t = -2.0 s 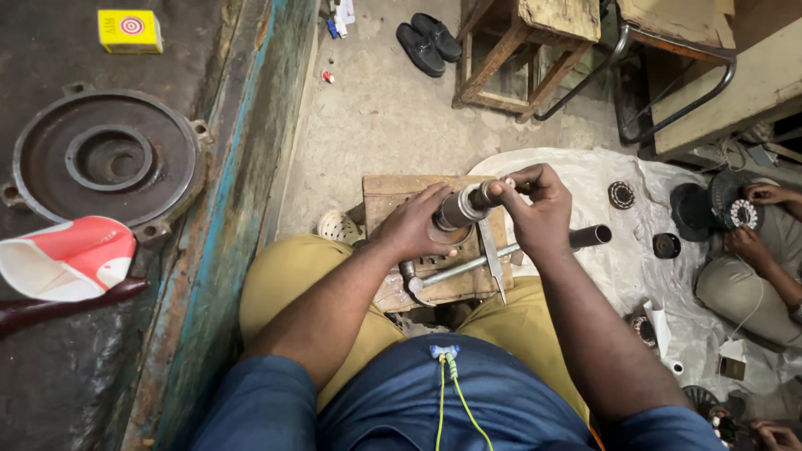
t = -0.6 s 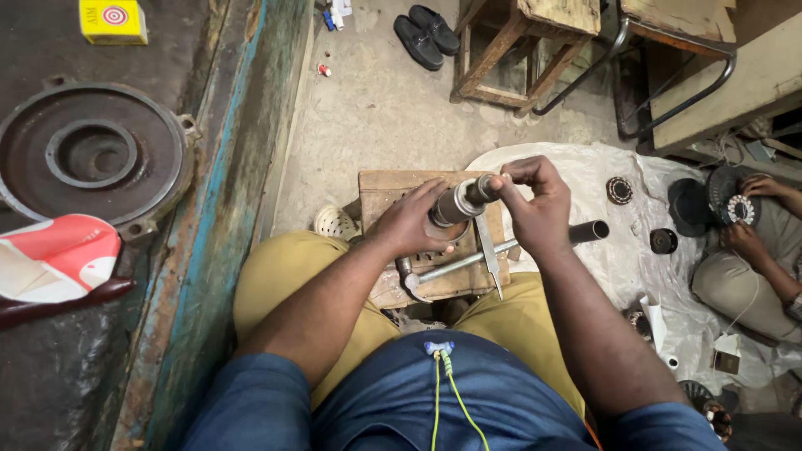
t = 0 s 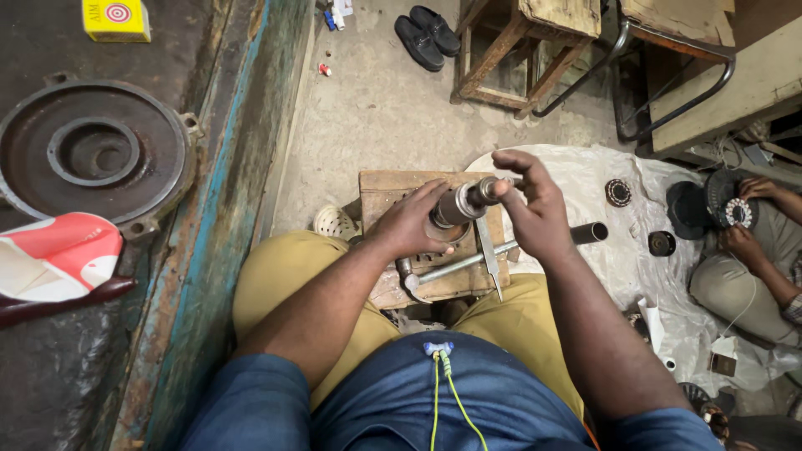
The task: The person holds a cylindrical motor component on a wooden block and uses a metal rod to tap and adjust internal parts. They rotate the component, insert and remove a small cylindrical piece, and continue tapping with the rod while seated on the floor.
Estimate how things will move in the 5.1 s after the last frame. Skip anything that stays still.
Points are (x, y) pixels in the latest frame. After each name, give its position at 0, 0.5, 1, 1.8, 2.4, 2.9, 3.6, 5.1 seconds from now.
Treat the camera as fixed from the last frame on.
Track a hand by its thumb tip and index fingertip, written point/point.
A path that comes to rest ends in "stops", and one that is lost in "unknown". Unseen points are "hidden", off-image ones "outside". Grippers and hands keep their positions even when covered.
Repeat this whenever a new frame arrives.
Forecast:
cylindrical motor rotor with shaft: (455, 205) (457, 204) (458, 206) (459, 206) (457, 205) (457, 206) (462, 205) (402, 240)
left hand: (449, 252)/(444, 181) (449, 252)/(444, 180) (450, 251)/(446, 180) (450, 252)/(447, 180) (448, 253)/(445, 181) (449, 252)/(444, 181) (451, 246)/(447, 182) (400, 262)/(391, 232)
right hand: (500, 185)/(500, 162) (506, 187)/(506, 167) (506, 187)/(497, 167) (500, 196)/(507, 179) (489, 204)/(503, 170) (471, 213)/(497, 167) (442, 216)/(453, 193) (469, 273)/(471, 257)

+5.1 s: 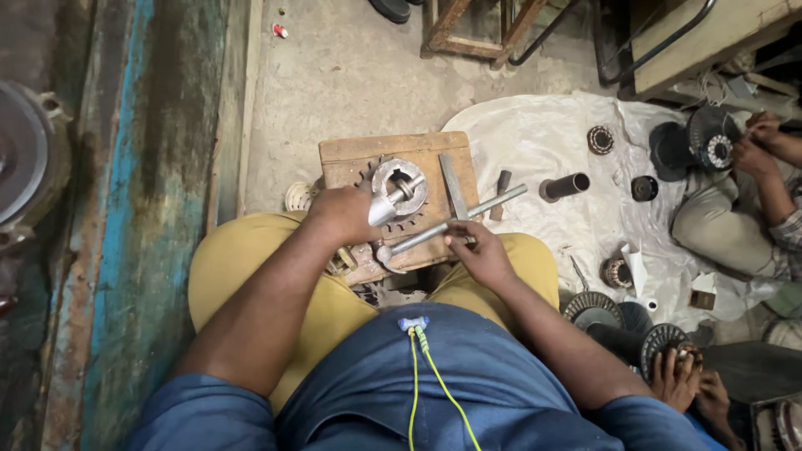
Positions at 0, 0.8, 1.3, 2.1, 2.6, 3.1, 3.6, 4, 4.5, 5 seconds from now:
flat metal file: (454, 188) (458, 190) (460, 187) (429, 201) (426, 203) (423, 193) (425, 193) (421, 200) (420, 199) (409, 190)
left hand: (373, 234)/(362, 204) (377, 235)/(356, 212) (372, 239)/(356, 217) (378, 237)/(357, 222) (389, 230)/(367, 219) (394, 228)/(370, 218) (389, 229)/(368, 222) (389, 229)/(367, 222) (384, 229)/(364, 222) (384, 231)/(361, 226)
right hand: (447, 238)/(447, 222) (465, 223)/(470, 191) (460, 216)/(469, 186) (456, 244)/(450, 221) (455, 252)/(450, 228) (444, 238)/(439, 214) (449, 237)/(445, 218) (452, 247)/(446, 224) (437, 231)/(434, 209) (437, 233)/(432, 210)

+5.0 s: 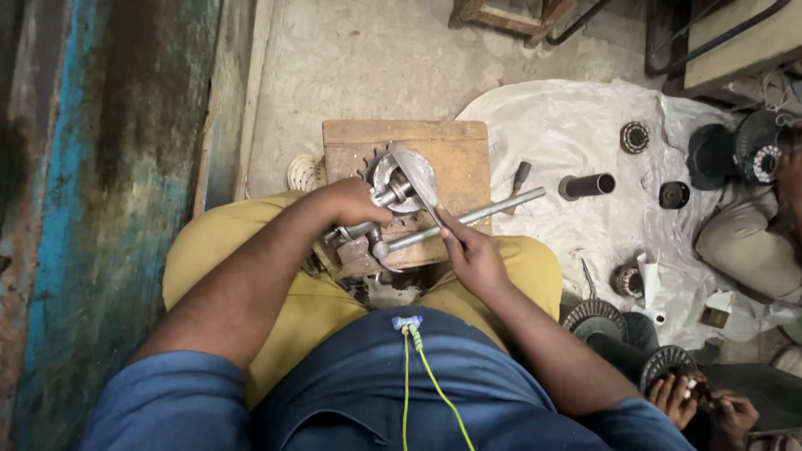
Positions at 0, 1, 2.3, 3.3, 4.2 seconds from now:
flat metal file: (416, 182) (400, 144) (421, 182) (398, 158) (416, 190)
right hand: (441, 231)/(438, 206) (425, 197)/(422, 172) (443, 234)/(441, 208) (422, 213)/(418, 191) (433, 234)/(432, 208)

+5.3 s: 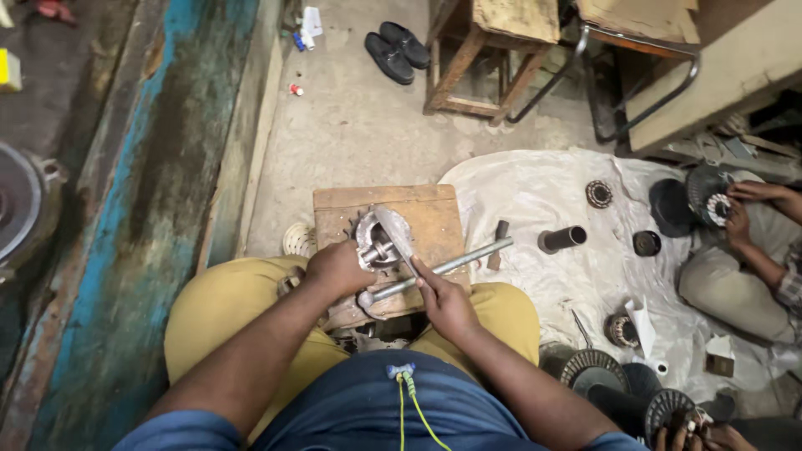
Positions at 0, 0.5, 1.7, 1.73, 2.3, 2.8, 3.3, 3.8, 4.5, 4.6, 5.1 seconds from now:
cylindrical motor rotor with shaft: (361, 259) (360, 259) (357, 257) (358, 256) (350, 258) (344, 261) (349, 258) (352, 259) (359, 260) stops
flat metal file: (399, 241) (402, 243) (405, 246) (405, 244) (378, 236) (378, 232) (377, 224) (390, 249) (401, 245) (388, 248) (399, 235)
left hand: (370, 279)/(355, 263) (372, 276)/(361, 260) (370, 277)/(356, 260) (370, 277)/(355, 260) (363, 276)/(348, 252) (359, 279)/(335, 242) (359, 277)/(349, 251) (365, 279)/(354, 257) stops
right hand: (415, 278)/(411, 253) (419, 280)/(416, 256) (427, 292)/(422, 267) (425, 288)/(420, 263) (399, 282)/(394, 253) (396, 277)/(393, 248) (395, 268)/(391, 237) (410, 293)/(405, 266) (420, 287)/(414, 262) (409, 283)/(404, 259) (414, 271)/(409, 245)

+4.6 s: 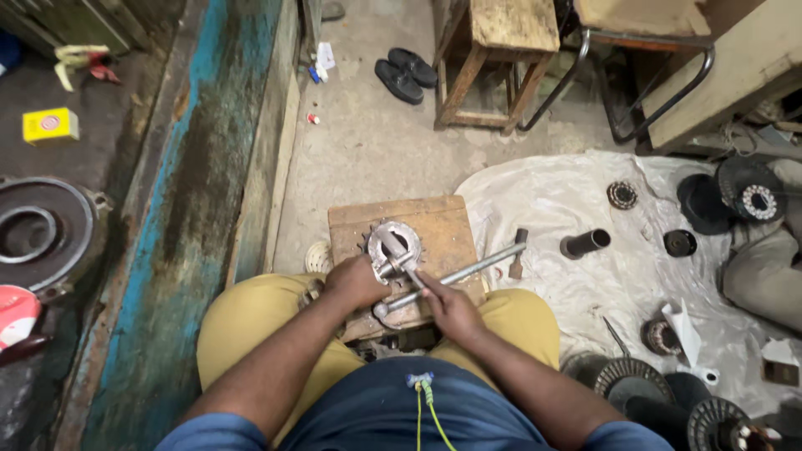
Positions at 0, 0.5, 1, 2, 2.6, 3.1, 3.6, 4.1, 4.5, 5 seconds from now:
flat metal file: (403, 261) (413, 247) (410, 244) (414, 246) (414, 244) (432, 240) (423, 259) (412, 260) (423, 247) (398, 216)
left hand: (385, 292)/(371, 276) (383, 288)/(371, 271) (387, 285)/(368, 260) (385, 283)/(362, 257) (390, 299)/(369, 269) (391, 297)/(372, 280) (398, 300)/(376, 285) (396, 301)/(374, 284) stops
right hand: (426, 294)/(420, 271) (429, 282)/(424, 257) (429, 278)/(423, 252) (431, 279)/(426, 255) (431, 279)/(427, 254) (446, 282)/(446, 257) (448, 302)/(442, 276) (436, 301)/(430, 276) (446, 289)/(442, 265) (419, 255)/(417, 233)

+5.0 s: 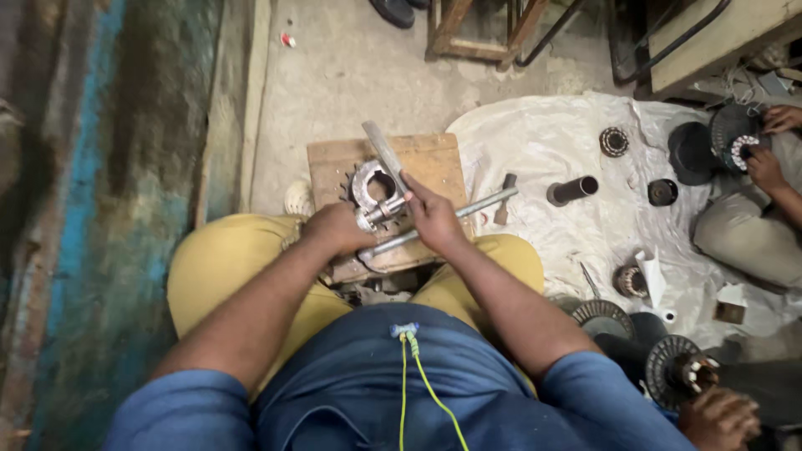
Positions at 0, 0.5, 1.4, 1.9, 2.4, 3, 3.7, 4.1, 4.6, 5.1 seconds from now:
cylindrical motor rotor with shaft: (363, 220) (362, 219) (356, 201) (355, 198) (366, 195) (381, 190) stops
flat metal file: (385, 154) (431, 193) (427, 191) (428, 190) (437, 191) (412, 182) (398, 169) (396, 168) (404, 170) (404, 171)
left hand: (373, 244)/(354, 223) (368, 242)/(350, 220) (374, 222)/(349, 203) (372, 222)/(341, 193) (383, 216)/(363, 164) (402, 193)/(381, 170) (399, 195)/(378, 174) (400, 192)/(378, 171) stops
right hand: (406, 197)/(404, 173) (433, 218)/(436, 195) (427, 220)/(432, 195) (425, 220)/(432, 192) (438, 220)/(445, 194) (442, 229)/(439, 204) (429, 216)/(418, 189) stops

